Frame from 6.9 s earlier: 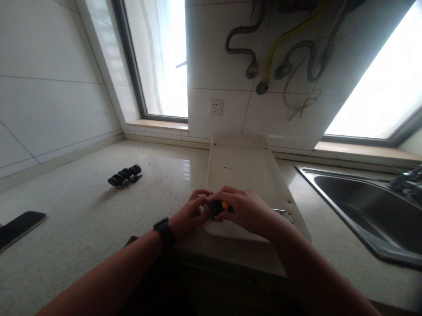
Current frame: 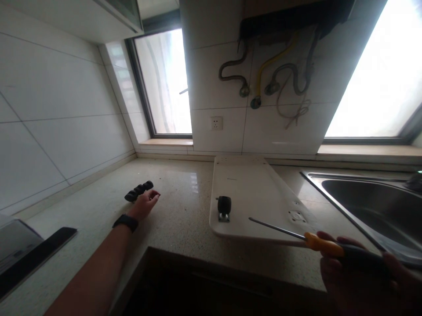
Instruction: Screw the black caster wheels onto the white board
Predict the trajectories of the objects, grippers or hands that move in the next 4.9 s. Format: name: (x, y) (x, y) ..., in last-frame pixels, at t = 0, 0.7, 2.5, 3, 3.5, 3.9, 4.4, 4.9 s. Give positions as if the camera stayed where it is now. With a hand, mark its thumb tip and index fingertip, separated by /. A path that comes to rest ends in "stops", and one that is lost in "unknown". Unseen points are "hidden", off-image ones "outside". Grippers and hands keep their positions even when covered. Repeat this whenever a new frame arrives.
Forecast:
orange and black screwdriver: hidden (293, 250) hidden (301, 237) (275, 198) (258, 192) (250, 191) (231, 183)
small metal screw: hidden (222, 235) (219, 236) (230, 212) (234, 223) (229, 221) stops
left hand: (158, 196)/(159, 196) (216, 232)/(216, 238) (219, 234)/(219, 242) (211, 212)/(212, 212) (211, 214)/(211, 203) stops

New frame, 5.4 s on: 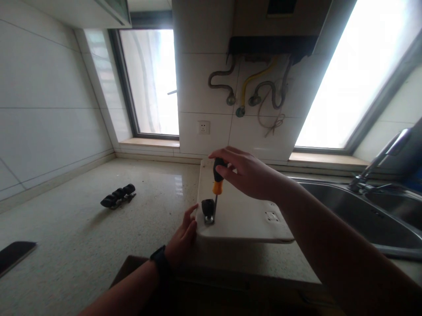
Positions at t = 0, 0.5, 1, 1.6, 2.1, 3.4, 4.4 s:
small metal screw: (214, 222) (211, 216) (209, 207) hidden hidden hidden hidden
left hand: (195, 219)/(197, 206) (196, 226)/(197, 212) (200, 235)/(205, 222) (201, 235)/(206, 219) (201, 235)/(206, 219) (201, 235)/(205, 219) (206, 242)/(204, 220)
right hand: (218, 170)/(209, 161) (214, 172)/(205, 161) (214, 171)/(212, 162) (225, 176)/(210, 159) (222, 176)/(212, 163) (214, 176)/(223, 165) (214, 176)/(218, 165)

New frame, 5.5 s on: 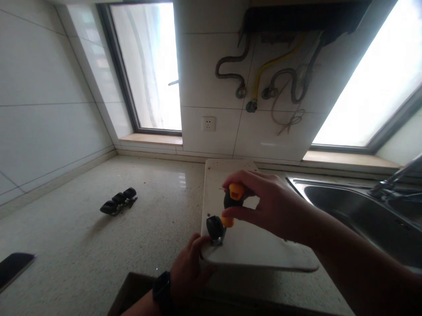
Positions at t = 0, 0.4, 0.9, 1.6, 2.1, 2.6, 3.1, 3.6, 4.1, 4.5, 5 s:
white board: (244, 212) (244, 212) (243, 212) (244, 212) (244, 212) (245, 212) (245, 212) (247, 213) (259, 225) stops
black caster wheel: (215, 228) (215, 229) (214, 229) (215, 230) (216, 231) (215, 231) (216, 230) (223, 248) stops
left hand: (212, 265)/(209, 238) (212, 266)/(210, 238) (212, 265)/(210, 239) (212, 265)/(210, 239) (213, 265)/(210, 238) (212, 266)/(210, 239) (213, 266)/(210, 239) (207, 258)/(201, 231) (244, 228)/(235, 212) (244, 223)/(242, 221) (241, 225)/(228, 215)
right hand: (223, 211)/(226, 191) (234, 217)/(219, 193) (226, 204)/(213, 176) (227, 207)/(214, 182) (214, 206)/(237, 193) (227, 222)/(223, 200) (233, 214)/(219, 188) (215, 201)/(227, 197) (223, 219)/(222, 196) (234, 211)/(214, 189) (221, 208)/(226, 194)

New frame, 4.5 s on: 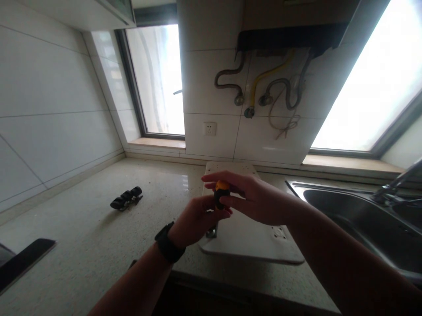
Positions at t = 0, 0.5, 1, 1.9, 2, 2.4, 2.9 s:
orange and black screwdriver: (221, 198) (220, 198) (220, 199) (218, 198) (217, 198) (217, 205) (215, 207)
left hand: (231, 212)/(231, 212) (229, 214)/(219, 207) (225, 213)/(227, 207) (223, 213)/(224, 211) (220, 212)/(221, 212) (197, 195)/(203, 190) (204, 217)/(210, 213)
right hand: (219, 199)/(205, 181) (210, 198)/(216, 187) (219, 198)/(213, 184) (213, 200)/(213, 184) (212, 199)/(213, 183) (217, 205)/(203, 181) (213, 205)/(207, 191)

